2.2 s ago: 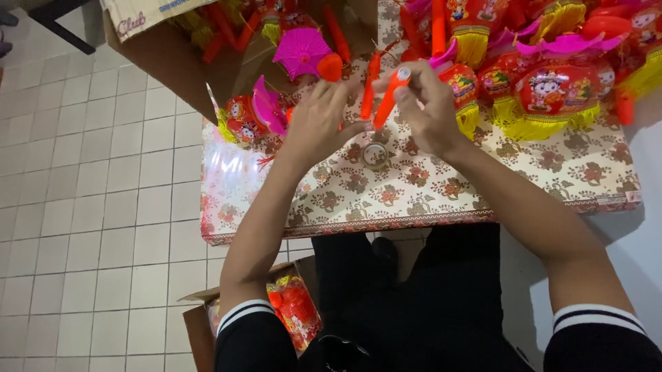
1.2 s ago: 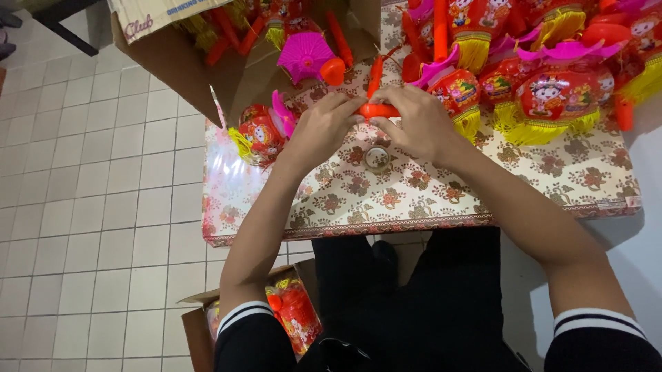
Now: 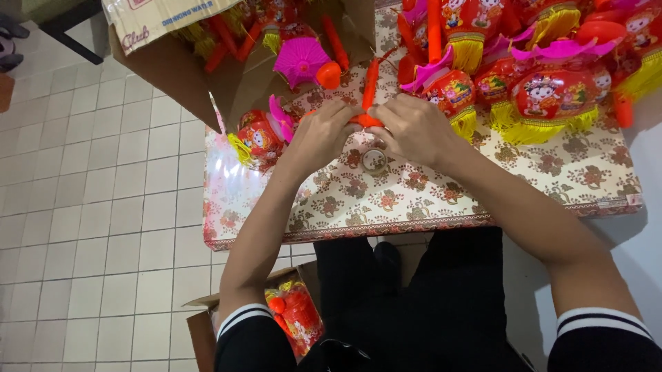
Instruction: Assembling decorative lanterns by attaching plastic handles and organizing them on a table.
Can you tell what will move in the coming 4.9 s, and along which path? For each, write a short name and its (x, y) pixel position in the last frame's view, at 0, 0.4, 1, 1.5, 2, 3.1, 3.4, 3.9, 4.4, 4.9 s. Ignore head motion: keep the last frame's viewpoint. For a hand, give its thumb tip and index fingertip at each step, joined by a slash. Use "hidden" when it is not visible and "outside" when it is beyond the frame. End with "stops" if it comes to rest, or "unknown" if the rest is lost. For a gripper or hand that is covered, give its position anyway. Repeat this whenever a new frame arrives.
right hand: (371, 131)/(375, 118) (372, 122)/(378, 115) (374, 123)/(374, 120) (371, 126)/(371, 116) (370, 123)/(371, 118) (375, 133)/(373, 112) (371, 124)/(370, 109) stops

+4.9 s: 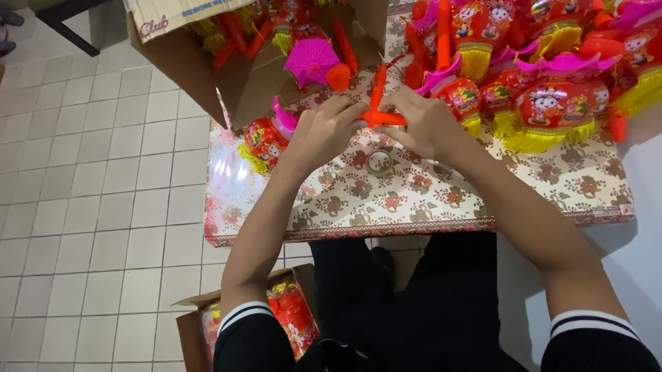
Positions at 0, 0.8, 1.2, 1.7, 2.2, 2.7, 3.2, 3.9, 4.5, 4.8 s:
red lantern with pink roof and yellow tassel: (267, 141) (269, 140) (270, 139) (273, 135) (316, 126) (333, 102) (325, 92) (278, 109) (273, 116) (273, 116)
orange plastic tube handle: (386, 119) (385, 118) (379, 119) (384, 120) (397, 98) (405, 88) (403, 82) (386, 111) (382, 116) (385, 120)
left hand: (366, 125)/(367, 107) (369, 124)/(367, 111) (370, 124)/(366, 110) (369, 124)/(365, 109) (322, 92)/(300, 93) (335, 99)/(329, 98) (307, 76)/(323, 61) (284, 107)/(265, 78) (376, 123)/(366, 108) (376, 129)/(369, 113)
right hand: (378, 131)/(380, 107) (374, 127)/(375, 116) (383, 123)/(373, 119) (376, 132)/(379, 141) (402, 89)/(391, 94) (405, 85)/(395, 72) (404, 88)/(405, 95) (383, 121)/(378, 106) (386, 112)/(383, 123) (384, 117)/(383, 115)

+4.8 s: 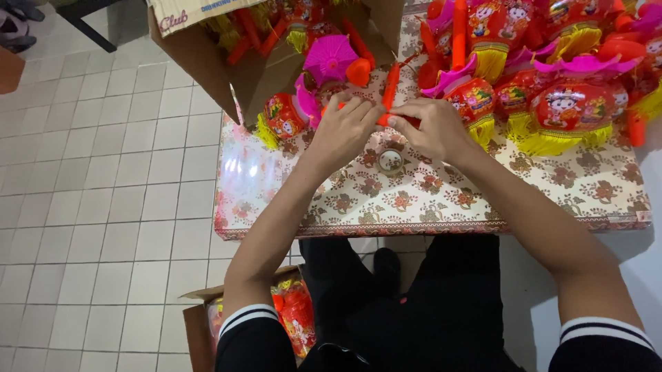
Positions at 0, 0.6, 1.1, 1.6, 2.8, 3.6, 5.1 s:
orange plastic tube handle: (394, 120) (387, 115) (385, 119) (384, 117) (390, 123) (392, 121) (415, 149)
left hand: (385, 129)/(378, 113) (382, 122)/(376, 110) (381, 126)/(377, 112) (381, 125)/(378, 112) (375, 121)/(362, 127) (365, 108)/(349, 132) (367, 118)/(358, 123)
right hand: (393, 118)/(392, 115) (390, 116)/(389, 109) (390, 119)/(390, 115) (392, 120)/(388, 112) (380, 132)/(381, 116) (380, 129)/(382, 116) (407, 156)/(408, 148)

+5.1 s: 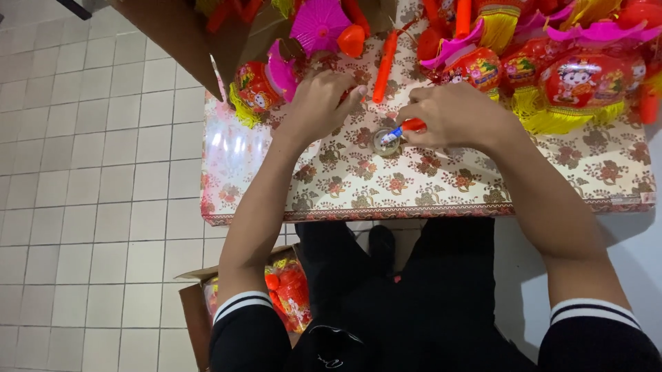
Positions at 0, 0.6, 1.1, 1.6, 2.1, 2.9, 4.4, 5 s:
red lantern with pink roof and yellow tassel: (259, 87) (259, 87) (259, 87) (275, 101) (275, 108) (268, 113) (270, 111) (319, 103)
orange plastic tube handle: (414, 125) (400, 144) (408, 129) (393, 98) (384, 96) (386, 96) (393, 90) (409, 48)
left hand: (362, 91)/(353, 97) (365, 92)/(354, 98) (368, 100)/(362, 90) (385, 101)/(387, 91) (386, 103)/(386, 91) (381, 104)/(378, 90) (370, 83)/(375, 75) (336, 96)/(307, 36)
right hand: (405, 133)/(406, 124) (400, 149)/(394, 145) (406, 138)/(399, 124) (392, 107)/(394, 92) (389, 108)/(393, 97) (397, 96)/(404, 93) (399, 90)/(392, 100) (415, 55)/(420, 40)

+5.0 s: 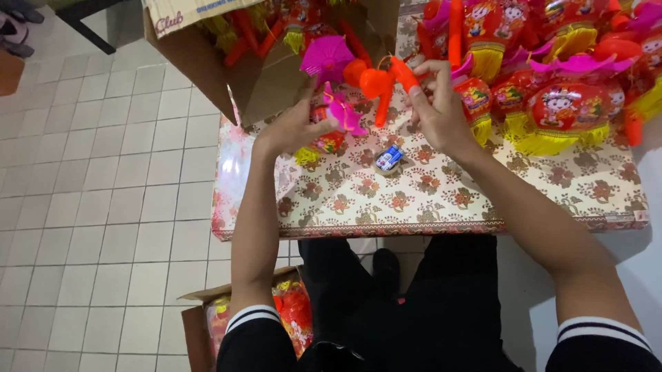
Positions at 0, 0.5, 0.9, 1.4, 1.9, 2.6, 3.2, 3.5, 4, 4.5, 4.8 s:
red lantern with pink roof and yellow tassel: (327, 128) (343, 111) (347, 92) (355, 97) (343, 90) (339, 87) (328, 86) (355, 99) (333, 94) (353, 110) (349, 120)
orange plastic tube handle: (408, 81) (401, 103) (402, 108) (404, 122) (399, 86) (393, 74) (385, 71) (402, 93) (398, 90) (401, 139) (412, 164)
left hand: (342, 122)/(317, 70) (348, 104)/(333, 86) (369, 107)/(318, 50) (384, 118)/(337, 57) (351, 88)/(313, 53) (332, 85)/(301, 50) (305, 84)/(292, 55) (335, 103)/(320, 61) (297, 91)/(321, 67) (345, 86)/(371, 82) (343, 88)/(368, 81)
right hand: (413, 87)/(417, 73) (397, 103)/(405, 89) (400, 105)/(410, 79) (395, 107)/(397, 102) (388, 133)/(384, 127) (389, 115)/(388, 112) (389, 125)/(392, 117) (395, 112)/(393, 95) (393, 121)/(406, 134) (400, 111)/(390, 107) (386, 119)/(384, 122)

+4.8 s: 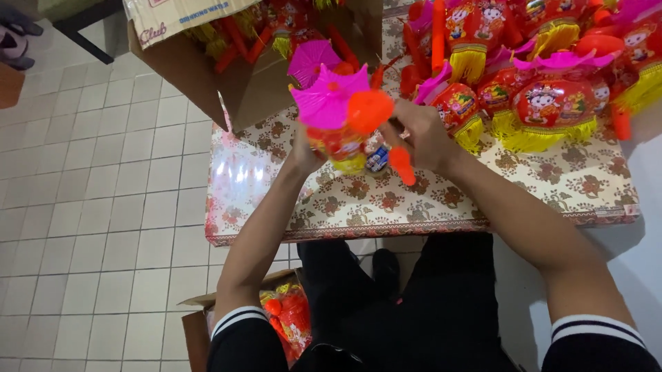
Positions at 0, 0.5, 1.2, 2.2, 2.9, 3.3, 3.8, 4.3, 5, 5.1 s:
red lantern with pink roof and yellow tassel: (337, 124) (331, 136) (300, 135) (311, 128) (322, 110) (343, 95) (369, 93) (381, 82) stops
orange plastic tube handle: (401, 165) (356, 201) (301, 203) (321, 188) (373, 143) (396, 109) (409, 105) (417, 99) (419, 104) (418, 105)
left hand: (329, 92)/(356, 85) (295, 123)/(319, 110) (271, 165)/(294, 144) (269, 174)/(289, 145) (303, 109)/(317, 79) (308, 92)/(315, 73) (339, 110)/(348, 89) (346, 98)/(351, 97) (349, 107)/(347, 97) (349, 109)/(346, 97)
right hand: (374, 121)/(373, 125) (369, 132)/(374, 128) (374, 122)/(375, 117) (367, 131)/(373, 128) (407, 107)/(368, 108) (381, 120)/(378, 88) (371, 129)/(393, 77) (383, 111)/(411, 67) stops

